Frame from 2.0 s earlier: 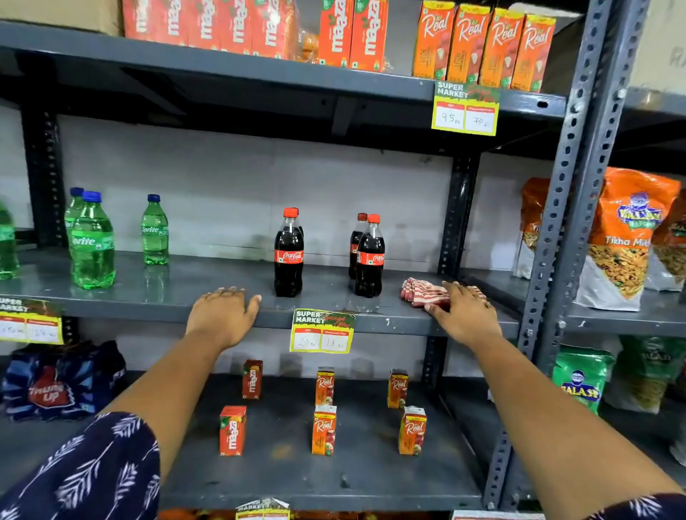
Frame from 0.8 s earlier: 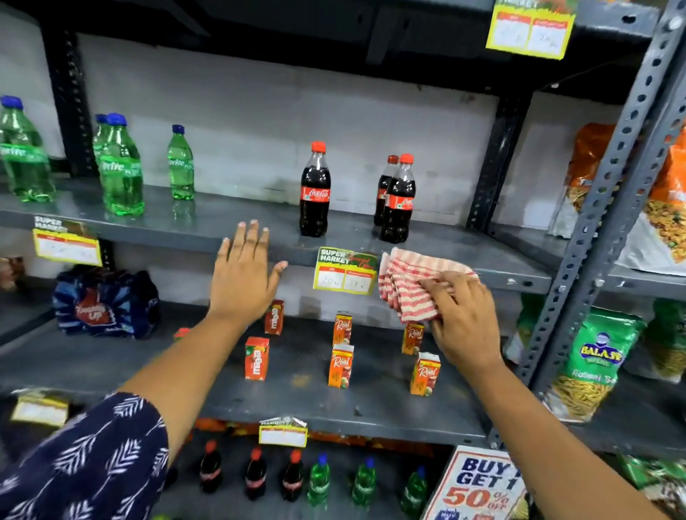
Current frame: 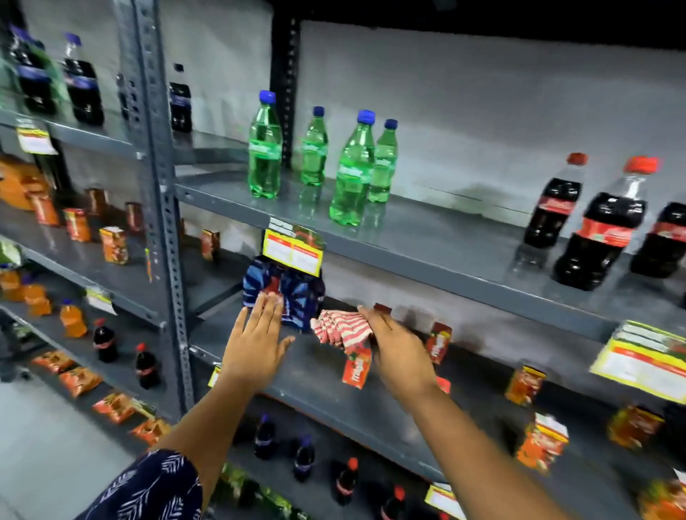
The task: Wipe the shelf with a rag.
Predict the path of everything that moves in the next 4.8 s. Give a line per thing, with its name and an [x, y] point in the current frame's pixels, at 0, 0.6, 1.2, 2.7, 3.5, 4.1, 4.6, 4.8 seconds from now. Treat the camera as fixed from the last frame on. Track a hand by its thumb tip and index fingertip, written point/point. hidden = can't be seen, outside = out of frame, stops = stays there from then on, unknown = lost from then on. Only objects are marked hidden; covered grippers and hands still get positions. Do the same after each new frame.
red and white striped rag: [343, 328] [252, 324] [270, 352] [299, 370] [345, 403] [368, 407] [393, 472] [426, 426]
left hand: [295, 331]/[278, 300] [237, 334]/[235, 312] [235, 338]/[236, 321] [274, 369]/[275, 344] [313, 390]/[311, 361] [330, 398]/[326, 369] [331, 402]/[326, 371] [359, 419]/[356, 387]
right hand: [375, 345]/[360, 306] [270, 332]/[264, 331] [256, 369]/[257, 346] [305, 390]/[298, 367] [349, 422]/[342, 394] [392, 428]/[378, 394] [404, 468]/[394, 435] [444, 439]/[435, 409]

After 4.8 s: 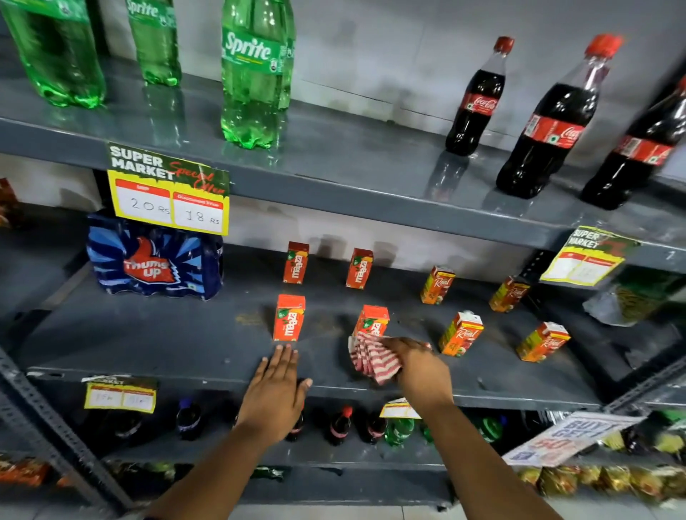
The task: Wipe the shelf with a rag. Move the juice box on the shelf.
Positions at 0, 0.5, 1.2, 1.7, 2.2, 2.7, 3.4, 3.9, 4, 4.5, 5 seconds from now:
red and white striped rag: [375, 358] [409, 426] [419, 384] [482, 375] [525, 400] [517, 394] [564, 403] [606, 332] [594, 319] [554, 330] [529, 308]
left hand: [307, 376]/[293, 343] [336, 385]/[318, 347] [410, 385]/[361, 355] [449, 379]/[426, 347] [486, 396]/[450, 357] [495, 403]/[456, 363] [461, 384]/[439, 355] [457, 379]/[433, 352] [462, 376]/[430, 350] [448, 358]/[419, 340] [449, 356]/[418, 341]
right hand: [395, 365]/[380, 339] [417, 422]/[396, 398] [439, 389]/[418, 366] [503, 379]/[483, 354] [542, 397]/[523, 374] [539, 408]/[510, 378] [593, 419]/[559, 391] [623, 349]/[626, 341] [601, 332]/[608, 324] [546, 343]/[538, 337] [524, 312]/[523, 299]

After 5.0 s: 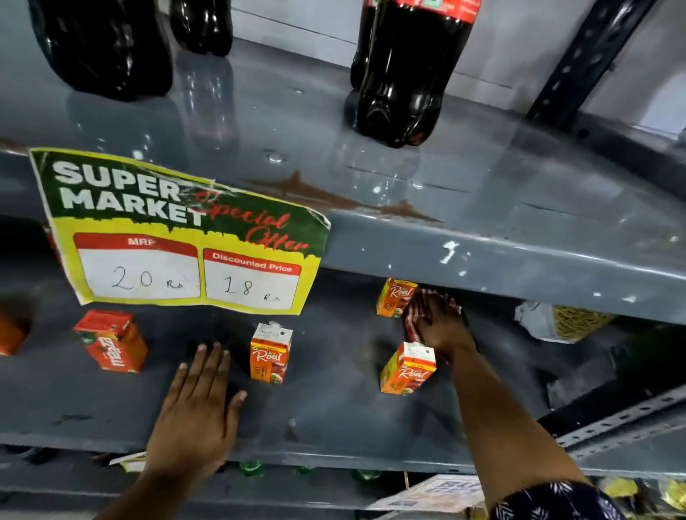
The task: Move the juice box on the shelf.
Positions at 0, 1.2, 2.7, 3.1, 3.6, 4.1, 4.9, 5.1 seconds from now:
red and white striped rag: [429, 313] [452, 388] [339, 302] [331, 321] [344, 331] [339, 339] [322, 418] [317, 445]
left hand: [241, 387]/[221, 359] [237, 392]/[221, 360] [229, 381]/[214, 340] [223, 380]/[212, 335] [222, 377]/[214, 340] [218, 379]/[215, 342] [212, 422]/[208, 374] [197, 434]/[197, 381]
right hand: [419, 318]/[425, 300] [445, 404]/[439, 372] [347, 330]/[338, 301] [314, 280]/[324, 267] [321, 316]/[332, 320] [312, 331]/[321, 306] [302, 426]/[302, 383] [308, 478]/[294, 412]

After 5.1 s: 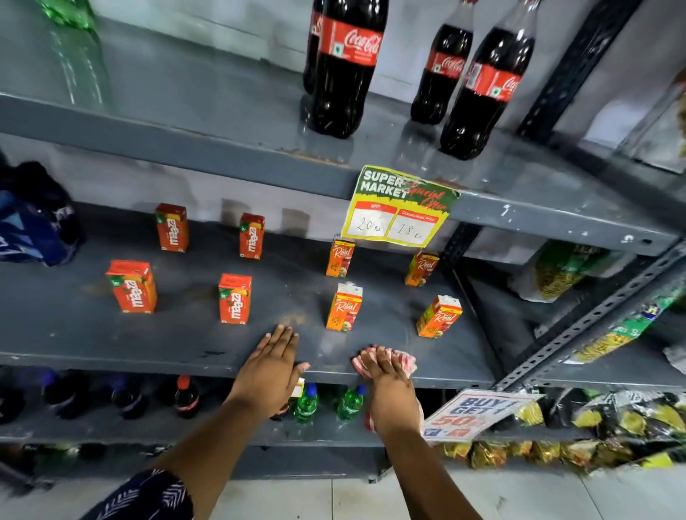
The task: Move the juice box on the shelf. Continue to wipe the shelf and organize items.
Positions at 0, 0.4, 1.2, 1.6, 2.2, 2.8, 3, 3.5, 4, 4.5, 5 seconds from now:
red and white striped rag: [384, 367] [355, 441] [391, 313] [390, 309] [386, 346] [352, 362] [322, 416] [287, 333] [283, 255] [288, 264] [287, 281]
left hand: [305, 359]/[294, 327] [273, 369]/[265, 337] [298, 343]/[291, 310] [307, 349]/[299, 316] [305, 349]/[299, 318] [296, 358]/[288, 324] [279, 369]/[278, 332] [194, 335]/[188, 315] [206, 319]/[200, 291] stops
right hand: [380, 389]/[364, 347] [359, 433]/[344, 415] [384, 315]/[383, 285] [374, 311]/[384, 294] [385, 364]/[378, 341] [361, 378]/[347, 344] [337, 417]/[317, 386] [303, 338]/[288, 318] [288, 262]/[288, 241] [269, 267]/[276, 244] [272, 284]/[283, 263]

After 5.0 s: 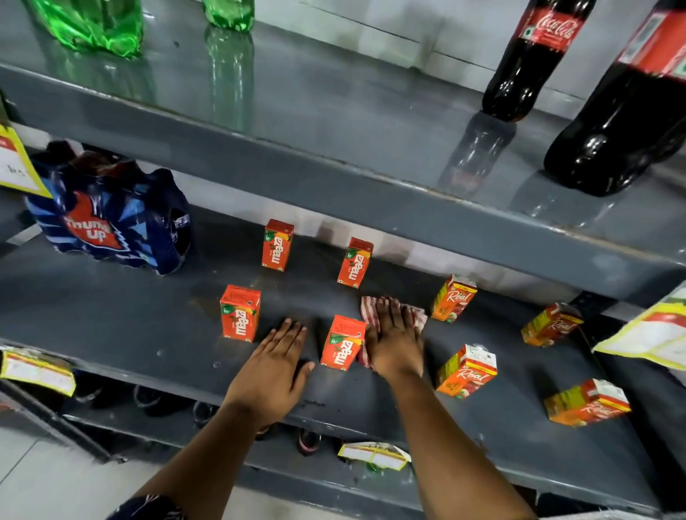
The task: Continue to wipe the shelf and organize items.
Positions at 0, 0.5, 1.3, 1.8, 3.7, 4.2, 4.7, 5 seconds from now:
red and white striped rag: [390, 322] [388, 389] outside [397, 459] [300, 277] [304, 283] [297, 325] [283, 344]
left hand: [310, 362]/[302, 323] [309, 361]/[301, 325] [297, 422]/[274, 370] [249, 433]/[223, 380] [171, 313]/[177, 281] [167, 314]/[177, 283] [176, 318]/[178, 287] [174, 318]/[178, 287]
right hand: [374, 323]/[386, 298] [370, 398]/[377, 363] [381, 519]/[371, 507] [401, 472]/[413, 433] [292, 266]/[305, 255] [289, 297]/[301, 271] [276, 334]/[291, 308] [269, 360]/[281, 326]

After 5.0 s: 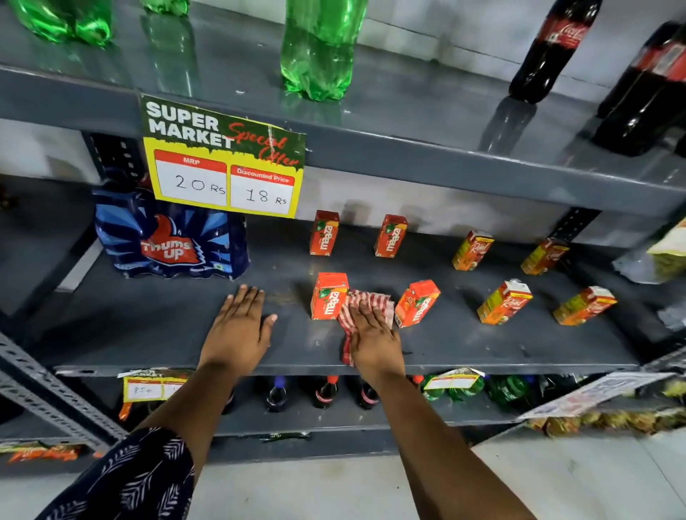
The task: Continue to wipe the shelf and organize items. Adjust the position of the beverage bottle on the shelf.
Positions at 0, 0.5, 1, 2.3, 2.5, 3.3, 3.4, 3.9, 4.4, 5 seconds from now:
red and white striped rag: [364, 314] [367, 349] [318, 414] [303, 281] [301, 266] [284, 263] [282, 265] [276, 294] [266, 343] [260, 413]
left hand: [271, 313]/[258, 287] [273, 313]/[254, 285] [261, 325]/[242, 295] [200, 306]/[186, 281] [199, 305]/[185, 280] [199, 306]/[186, 283] [199, 307]/[186, 282] [206, 313]/[193, 287] [212, 342]/[194, 314] [209, 362]/[184, 330]
right hand: [358, 329]/[356, 300] [364, 385]/[356, 340] [337, 405]/[326, 392] unknown

